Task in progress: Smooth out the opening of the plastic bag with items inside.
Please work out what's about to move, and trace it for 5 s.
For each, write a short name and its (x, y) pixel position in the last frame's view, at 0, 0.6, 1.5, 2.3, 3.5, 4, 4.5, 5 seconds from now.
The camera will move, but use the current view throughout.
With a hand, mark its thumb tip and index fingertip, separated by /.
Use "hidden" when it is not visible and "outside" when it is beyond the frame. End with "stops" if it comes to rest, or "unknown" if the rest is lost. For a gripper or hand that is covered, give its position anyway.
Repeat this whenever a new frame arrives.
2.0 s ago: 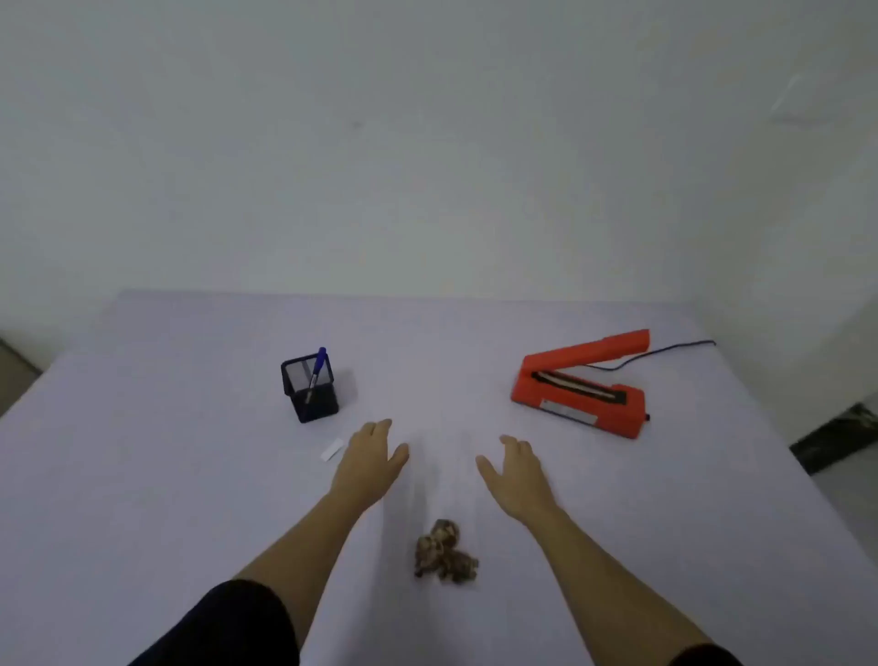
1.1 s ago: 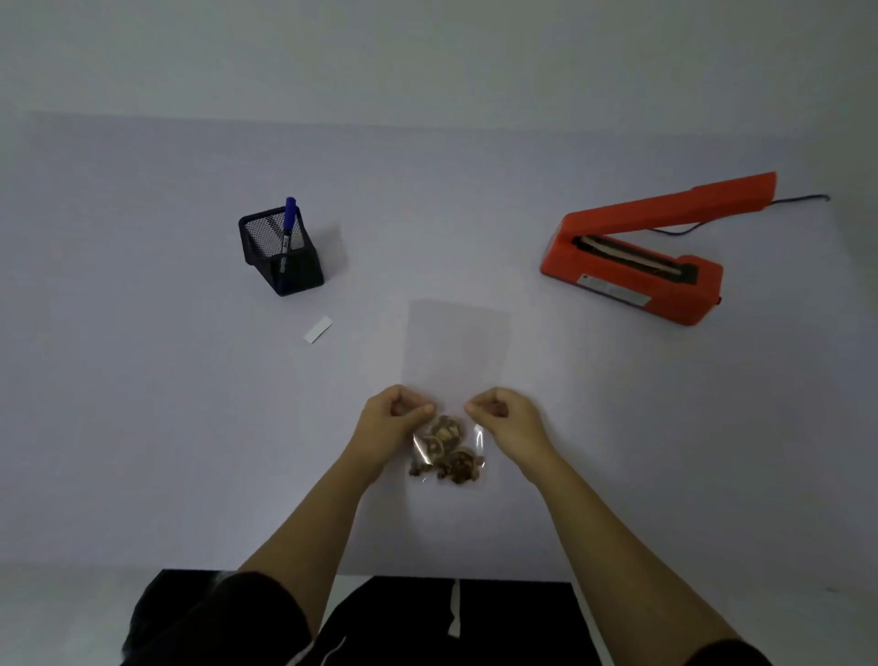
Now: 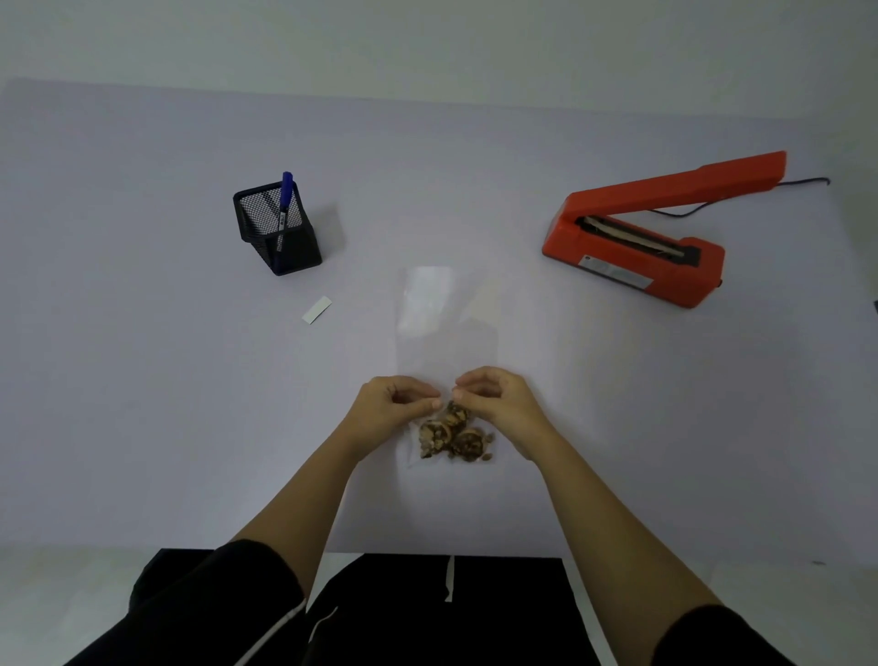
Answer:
clear plastic bag with brown items: (449, 378) (452, 385) (456, 385) stops
left hand: (440, 403)/(439, 398) (427, 408)/(429, 402) (427, 401)/(433, 387) (443, 395)/(448, 399) (437, 400)/(446, 394) (447, 384)/(453, 342) (444, 372)/(437, 308) (440, 389)/(438, 374)
right hand: (453, 396)/(457, 386) (468, 404)/(467, 392) (471, 398)/(491, 362) (467, 396)/(468, 393) (481, 394)/(471, 383) (472, 394)/(472, 338) (471, 394)/(481, 304) (475, 395)/(468, 391)

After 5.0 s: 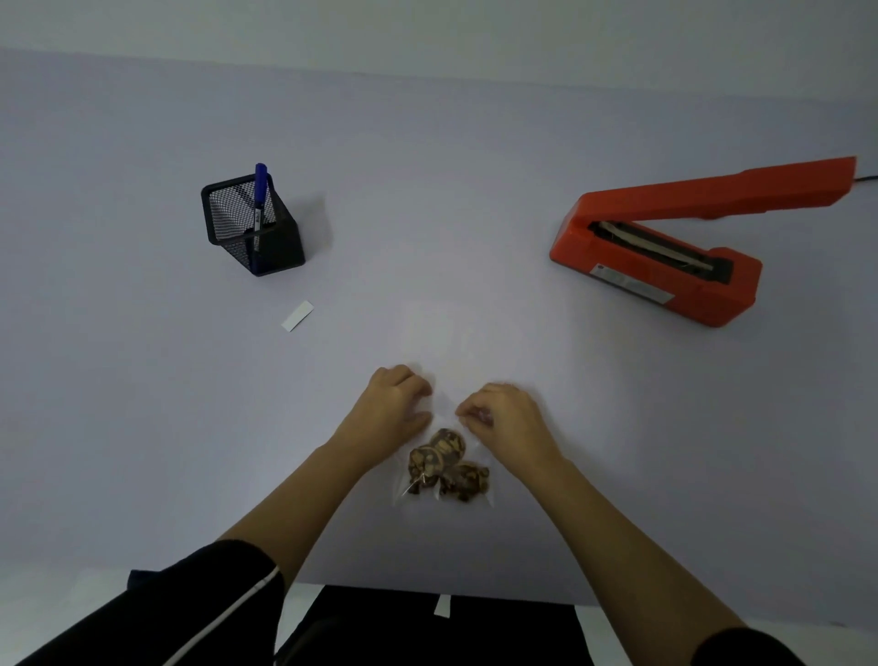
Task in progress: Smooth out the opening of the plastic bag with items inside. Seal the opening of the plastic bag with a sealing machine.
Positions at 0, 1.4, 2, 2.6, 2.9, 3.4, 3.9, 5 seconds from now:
clear plastic bag with brown items: (444, 409) (444, 401) (443, 403) (445, 403) (459, 404) (560, 375) (649, 355) (645, 339)
red heat sealing machine: (654, 265) (654, 265) (654, 265) (654, 265) (654, 265) (654, 265) (654, 265) (678, 255)
left hand: (426, 407)/(425, 389) (425, 406)/(438, 380) (432, 404)/(434, 302) (421, 406)/(391, 350) (430, 397)/(435, 382) (540, 355)/(545, 361) (615, 316)/(625, 334) (618, 286)/(624, 312)
right hand: (463, 416)/(456, 411) (458, 407)/(454, 379) (456, 406)/(461, 300) (458, 411)/(471, 344) (458, 401)/(501, 343) (600, 342)/(611, 331) (712, 322)/(698, 320) (828, 205)/(798, 173)

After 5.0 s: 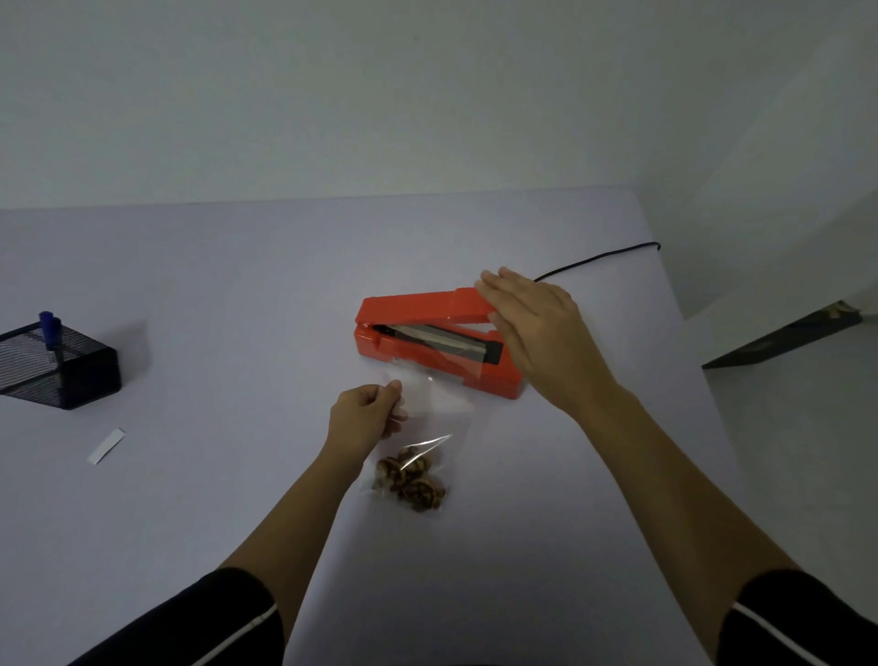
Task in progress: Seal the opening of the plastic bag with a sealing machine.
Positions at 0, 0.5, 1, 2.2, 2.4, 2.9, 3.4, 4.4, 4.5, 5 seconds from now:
left hand: (395, 382)/(403, 406) (394, 380)/(402, 404) (394, 379)/(401, 403) (394, 380)/(401, 403) (395, 379)/(400, 403) (395, 380)/(400, 403) (396, 379)/(400, 402) (393, 382)/(400, 405) (393, 382)/(400, 405) (397, 381)/(379, 332)
right hand: (496, 311)/(482, 283) (518, 358)/(500, 318) (518, 361)/(499, 320) (520, 364)/(499, 318) (520, 364)/(500, 318) (519, 366)/(499, 319) (517, 361)/(499, 316) (315, 192)/(315, 155) (301, 197)/(297, 158) (486, 380)/(498, 403)

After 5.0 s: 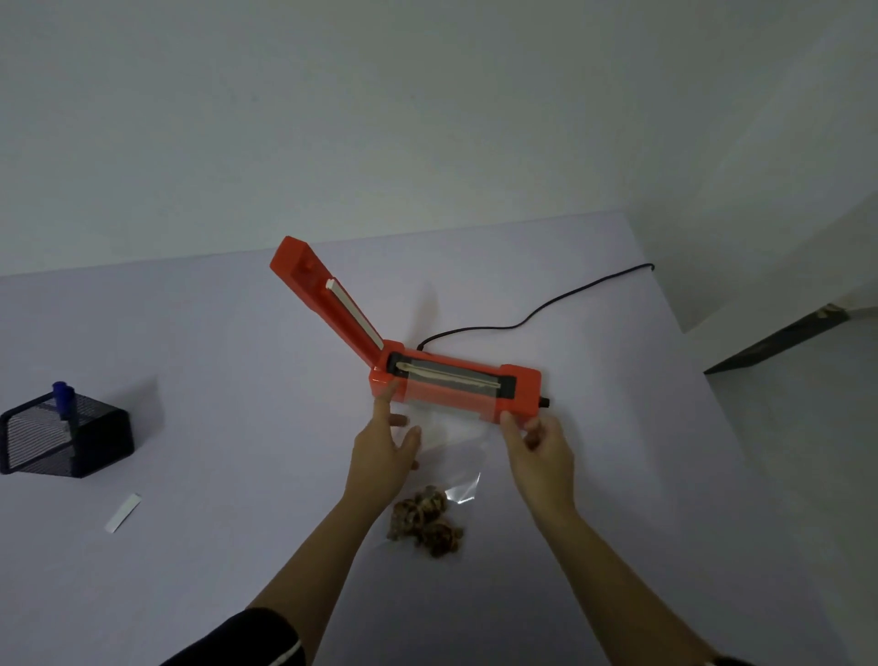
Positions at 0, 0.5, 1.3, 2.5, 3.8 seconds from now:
clear plastic bag with brown items: (439, 464) (441, 457) (439, 445) (439, 459) (437, 468)
left hand: (416, 423)/(394, 376) (415, 418)/(417, 372) (426, 406)/(424, 380) (419, 413)/(413, 373) (414, 418)/(398, 380)
right hand: (504, 416)/(518, 437) (486, 397)/(478, 417) (475, 394)/(472, 396) (449, 410)/(445, 392) (473, 405)/(466, 394)

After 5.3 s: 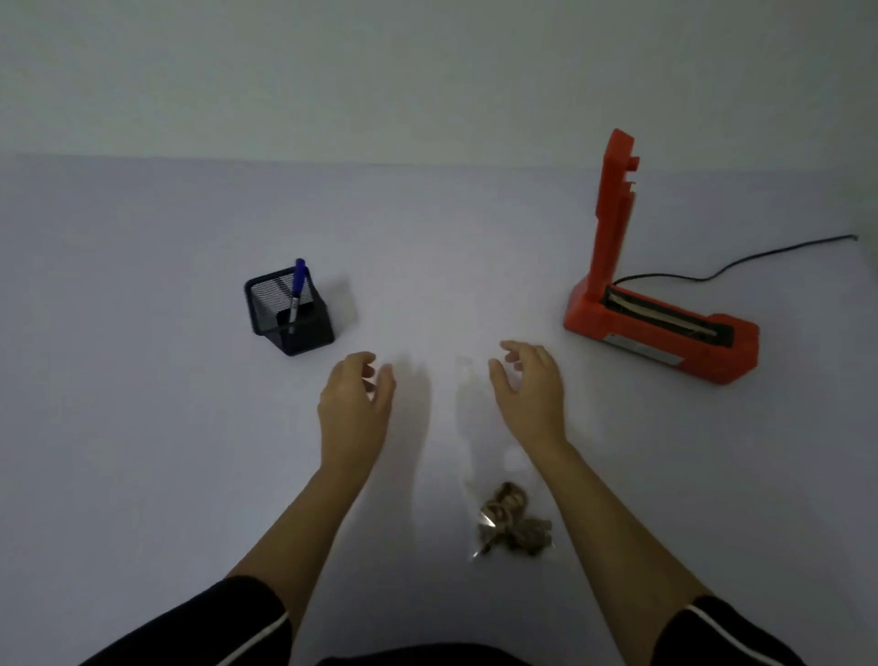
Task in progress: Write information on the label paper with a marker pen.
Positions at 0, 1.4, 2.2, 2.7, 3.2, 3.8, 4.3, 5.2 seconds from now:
blue marker pen: (296, 294) (369, 256) (394, 300) (405, 365) (384, 367) (382, 376) (381, 385) (375, 383)
small blue marker cap: hidden (306, 306) (259, 378) (239, 408) stops
left hand: (371, 358)/(359, 347) (320, 314)/(312, 304) (241, 416)/(253, 415) (241, 412)/(242, 409) (295, 419)/(292, 416) (329, 408)/(323, 392) stops
right hand: (485, 357)/(490, 341) (349, 206)/(356, 231) (361, 286)/(364, 311) (368, 345)/(364, 368) (332, 357)/(345, 377) (335, 365)/(349, 385) (338, 368)/(349, 389) (339, 368)/(354, 393)

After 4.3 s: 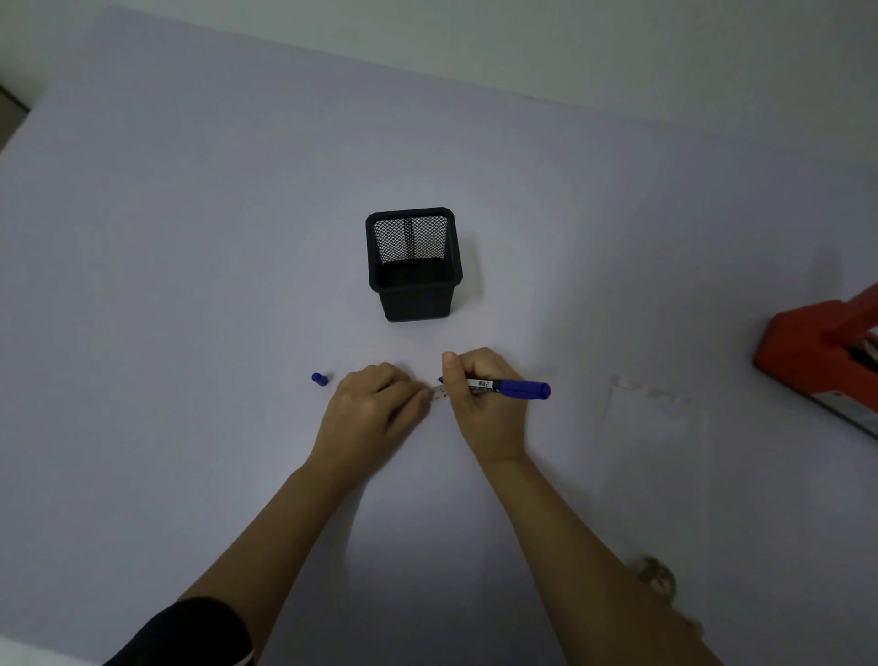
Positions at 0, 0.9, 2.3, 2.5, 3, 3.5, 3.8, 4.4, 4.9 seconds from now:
blue marker pen: (495, 386) (490, 383) (496, 375) (482, 389) (483, 392) (483, 394) stops

